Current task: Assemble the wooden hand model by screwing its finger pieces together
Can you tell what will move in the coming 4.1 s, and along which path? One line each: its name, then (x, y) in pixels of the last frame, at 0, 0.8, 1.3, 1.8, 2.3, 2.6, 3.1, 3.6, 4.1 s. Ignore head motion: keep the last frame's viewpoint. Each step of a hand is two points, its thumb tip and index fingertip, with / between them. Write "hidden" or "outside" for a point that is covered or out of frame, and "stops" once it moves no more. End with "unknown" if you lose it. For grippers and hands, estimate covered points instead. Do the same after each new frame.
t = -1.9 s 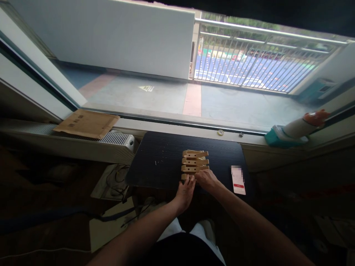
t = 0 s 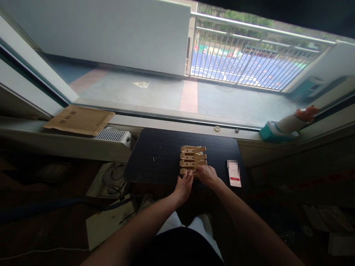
small dark-handled screwdriver: hidden (201, 171) (201, 173) (197, 171) (197, 168) (197, 169) (197, 169) (203, 169) (209, 169)
left hand: (187, 186)/(194, 175) (187, 187)/(193, 175) (187, 186)/(194, 175) (187, 187)/(194, 175) (187, 188)/(195, 175) (187, 187)/(194, 175) (187, 187)/(195, 175) (188, 187)/(195, 175) (185, 189)/(187, 184)
right hand: (198, 171)/(198, 173) (201, 173)/(200, 174) (201, 174)/(200, 174) (200, 174)/(198, 176) (198, 168)/(198, 172) (198, 172)/(196, 173) (199, 171)/(198, 173) (197, 171)/(197, 175) (208, 171)/(211, 171)

